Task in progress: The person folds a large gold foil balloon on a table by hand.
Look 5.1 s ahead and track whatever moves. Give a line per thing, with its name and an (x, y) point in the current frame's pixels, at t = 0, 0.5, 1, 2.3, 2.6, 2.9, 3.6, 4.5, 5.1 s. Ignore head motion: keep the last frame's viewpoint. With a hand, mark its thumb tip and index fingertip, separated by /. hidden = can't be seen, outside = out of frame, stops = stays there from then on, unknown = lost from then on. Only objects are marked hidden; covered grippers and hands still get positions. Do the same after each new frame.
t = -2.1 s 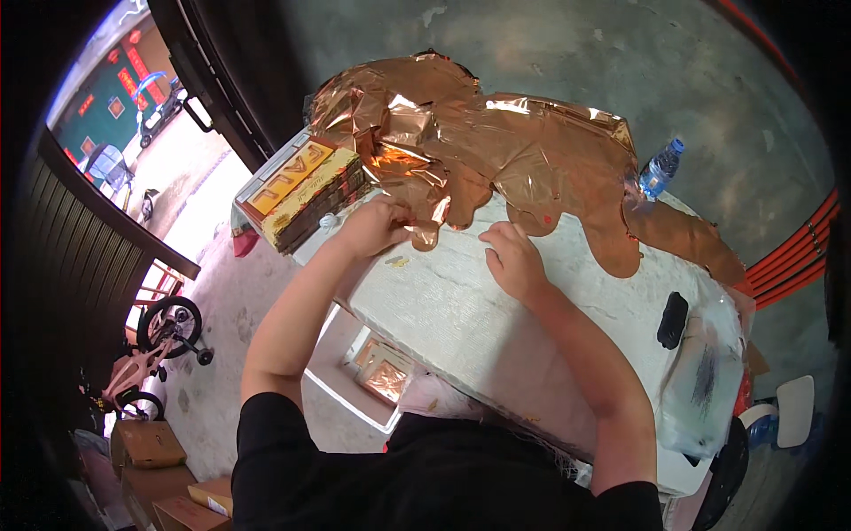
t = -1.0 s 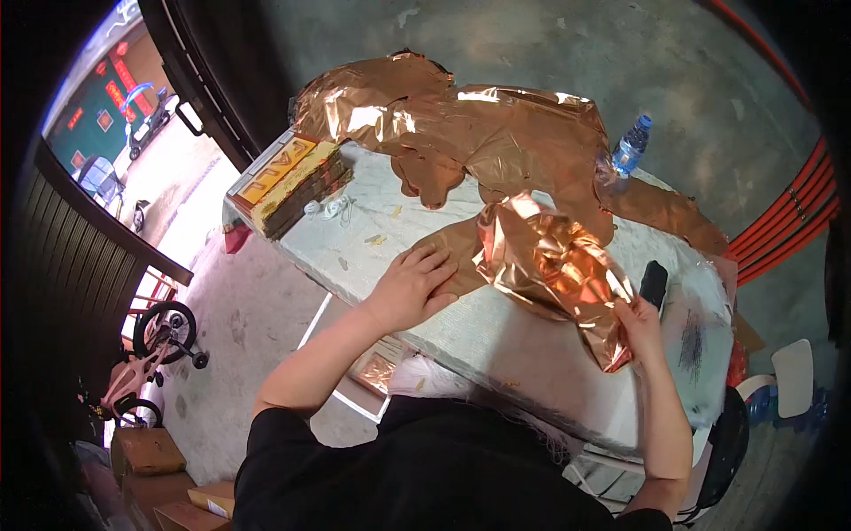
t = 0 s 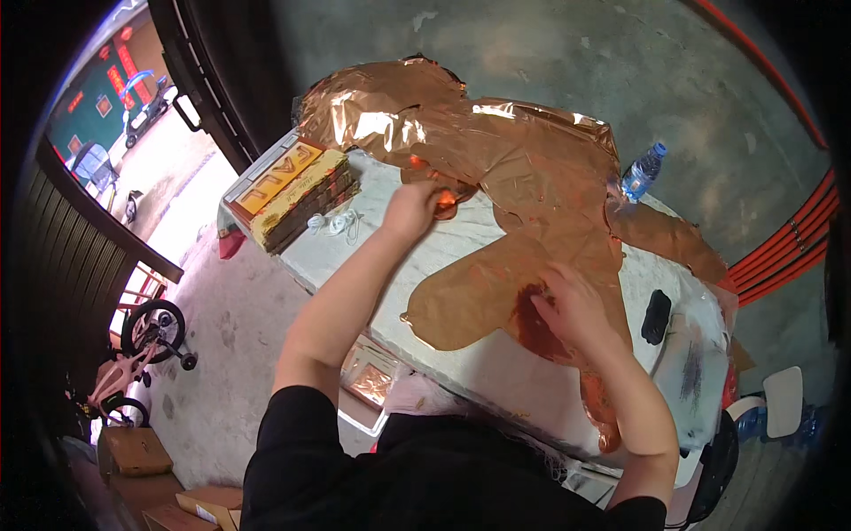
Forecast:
gold foil letter A balloon: (532, 272) (532, 272) (532, 272) (532, 272) (532, 272) (532, 272) (537, 297) (570, 342) (505, 331)
gold foil letter L balloon: hidden (529, 176) (535, 187) (545, 167) (599, 150) (571, 165) (626, 154) (565, 288) (571, 317)
left hand: (439, 194)/(435, 189) (443, 218)/(440, 207) (459, 220)/(449, 208) (473, 141)/(466, 156) (457, 117)/(418, 98) (576, 182)/(566, 137) (514, 244)/(520, 211) (506, 329)/(523, 293) (508, 341)/(526, 304)
right hand: (537, 302)/(542, 274) (509, 215)/(512, 211) (543, 143)/(540, 140) (578, 120)/(574, 124) (633, 114)/(628, 115) (566, 130)/(561, 136) (649, 99)/(644, 106) (583, 279)/(570, 265) (555, 396)/(552, 342)

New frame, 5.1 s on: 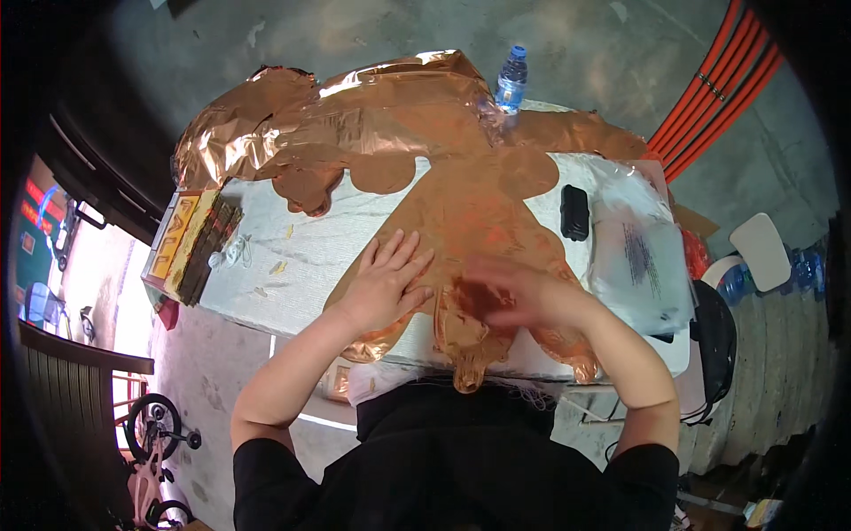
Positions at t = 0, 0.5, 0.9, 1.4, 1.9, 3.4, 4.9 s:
gold foil letter A balloon: (412, 285) (400, 304) (389, 319) (394, 314) (393, 312) (394, 319) (394, 319)
right hand: (489, 330)/(464, 278) (437, 320)/(441, 264) (437, 327)/(439, 269) (440, 338)/(440, 280) (500, 146)/(504, 145) (498, 145)/(495, 137) (497, 134)/(509, 137)

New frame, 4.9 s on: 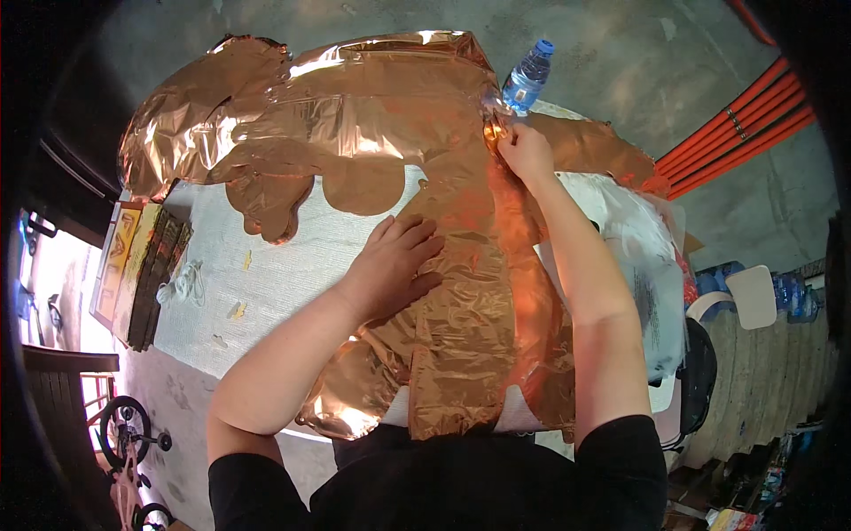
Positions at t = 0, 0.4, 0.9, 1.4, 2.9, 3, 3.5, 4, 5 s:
gold foil letter A balloon: (375, 361) (375, 362) (375, 361) (377, 359) (387, 327) (383, 329) (381, 336) (378, 344) (370, 349)
gold foil letter L balloon: (463, 285) (463, 283) (462, 283) (463, 278) (470, 286) (468, 290) (417, 371) hidden hidden
gold foil letter L balloon: (512, 139) (519, 139) (522, 137) (518, 134) (718, 75) (661, 117) (488, 301) (472, 290) (464, 294)
left hand: (433, 279)/(440, 241) (434, 279)/(440, 242) (431, 281)/(438, 243) (434, 281)/(439, 244) (421, 271)/(428, 235) (428, 269)/(433, 235) (415, 262)/(432, 233) (423, 264)/(435, 235) (412, 257)/(432, 234)
right hand: (500, 136)/(512, 141) (493, 136)/(501, 134) (504, 115)/(509, 126) (497, 121)/(510, 121) unknown

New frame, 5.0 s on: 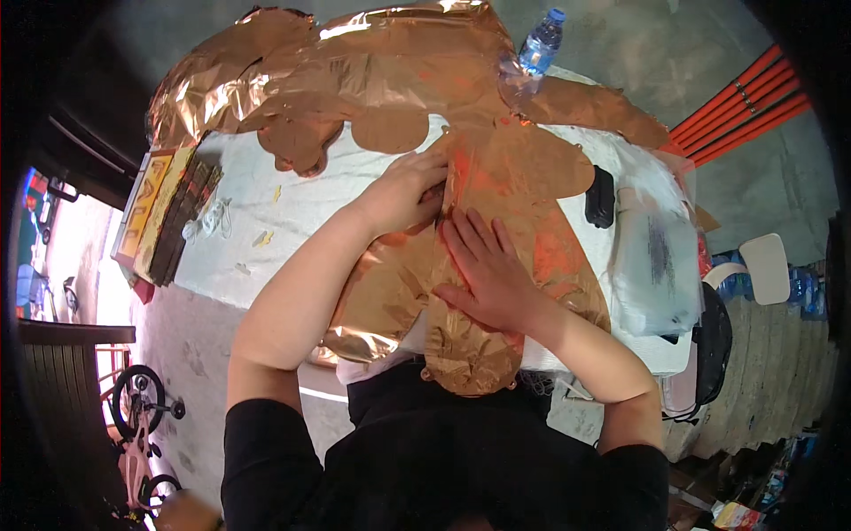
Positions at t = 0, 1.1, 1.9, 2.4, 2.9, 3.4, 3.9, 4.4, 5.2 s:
gold foil letter A balloon: (392, 285) (389, 279) (391, 286) (394, 302) (391, 302) (391, 289) (378, 299) (377, 288) (390, 292)
gold foil letter L balloon: (485, 232) (486, 222) (487, 228) (499, 218) (495, 223) (478, 232) (473, 237) (475, 231) (491, 231)
left hand: (436, 196)/(455, 174) (441, 192)/(443, 163) (474, 186)/(482, 169) (482, 188)/(489, 171) (483, 188)/(487, 172) (477, 182)/(483, 165) (445, 230)/(453, 201) (436, 220)/(444, 196) (458, 217)/(459, 208)

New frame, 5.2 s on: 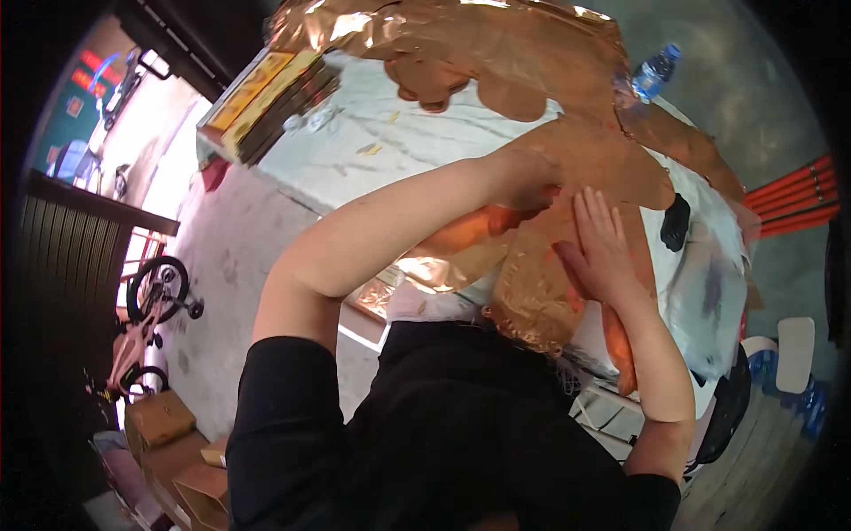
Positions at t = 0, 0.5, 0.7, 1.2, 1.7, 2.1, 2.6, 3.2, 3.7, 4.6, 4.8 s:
gold foil letter L balloon: (574, 219) (556, 221) (560, 217) (567, 220) (565, 228) (562, 224) (561, 223) (560, 222) (565, 218) (570, 228) (579, 229)
left hand: (549, 196)/(551, 189) (508, 201)/(508, 193) (521, 192)/(521, 182) (551, 187)/(554, 177) (574, 185)/(580, 182) (571, 188)/(581, 181) (567, 189)/(578, 180) (567, 191)/(579, 181) (571, 182)/(579, 175) (577, 192)/(595, 182) (581, 192)/(601, 183)

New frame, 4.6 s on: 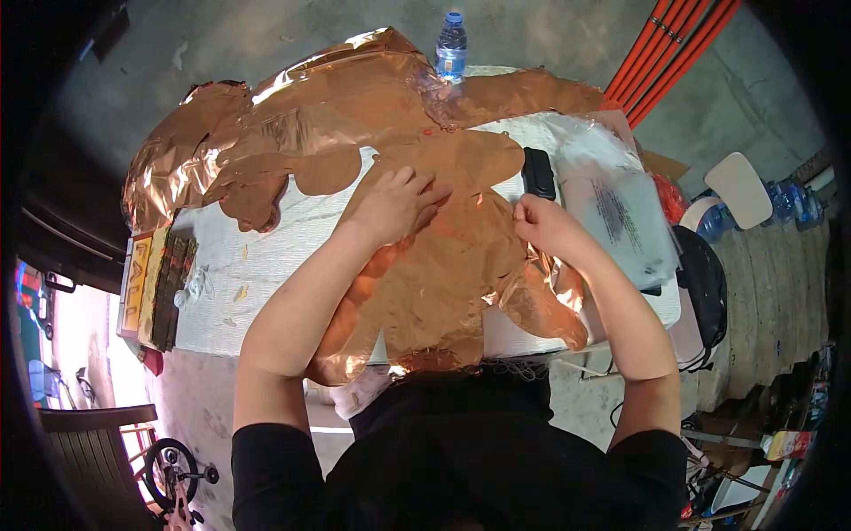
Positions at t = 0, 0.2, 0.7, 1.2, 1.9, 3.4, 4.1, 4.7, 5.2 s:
gold foil letter A balloon: (356, 319) (359, 316) (353, 311) (347, 312) (345, 315) (355, 296) (344, 304) (336, 292) (341, 289)
gold foil letter L balloon: (445, 246) (450, 244) (431, 243) (426, 249) (422, 256) (421, 247) (417, 255) stops
left hand: (433, 210)/(445, 189) (435, 208)/(451, 187) (411, 213)/(425, 192) (407, 213)/(419, 198) (408, 218)/(424, 193) (446, 196)/(451, 169) (397, 201)/(381, 180) (316, 337)/(306, 313) (316, 312)/(300, 287)
right hand: (516, 234)/(517, 221) (518, 248)/(505, 210) (416, 332)/(378, 316) (429, 323)/(423, 262) unknown

